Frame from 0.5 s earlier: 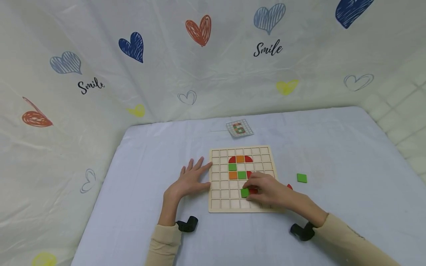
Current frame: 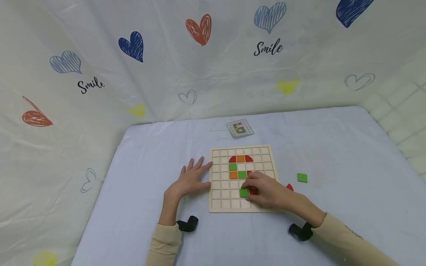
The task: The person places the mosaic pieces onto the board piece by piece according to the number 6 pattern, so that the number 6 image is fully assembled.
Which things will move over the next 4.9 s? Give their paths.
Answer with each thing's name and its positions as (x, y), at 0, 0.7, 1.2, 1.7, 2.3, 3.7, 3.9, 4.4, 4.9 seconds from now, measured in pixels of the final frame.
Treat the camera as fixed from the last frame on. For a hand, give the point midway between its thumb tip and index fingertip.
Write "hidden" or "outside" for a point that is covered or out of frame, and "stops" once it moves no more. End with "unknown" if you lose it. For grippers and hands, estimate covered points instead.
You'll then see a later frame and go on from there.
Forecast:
red quarter-circle mosaic tile: (290, 188) (290, 188) (290, 188) (290, 188) (291, 189) (274, 181) (267, 180) (249, 184) (236, 190)
right hand: (250, 196) (261, 193) (284, 184) (295, 187) (294, 192) (278, 185) (270, 182) (252, 186) (239, 190)

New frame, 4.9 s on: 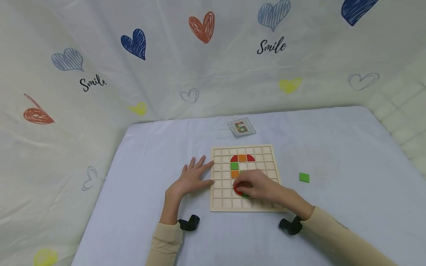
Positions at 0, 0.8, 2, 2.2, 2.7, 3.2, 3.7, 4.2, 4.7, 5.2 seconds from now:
green square mosaic tile: (304, 177) (304, 177) (304, 177) (304, 177) (304, 177) (305, 177) (306, 176) (296, 175) (284, 175) (262, 176)
right hand: (241, 190) (238, 192) (276, 184) (285, 180) (303, 174) (308, 178) (306, 177) (302, 177) (291, 177) (267, 178)

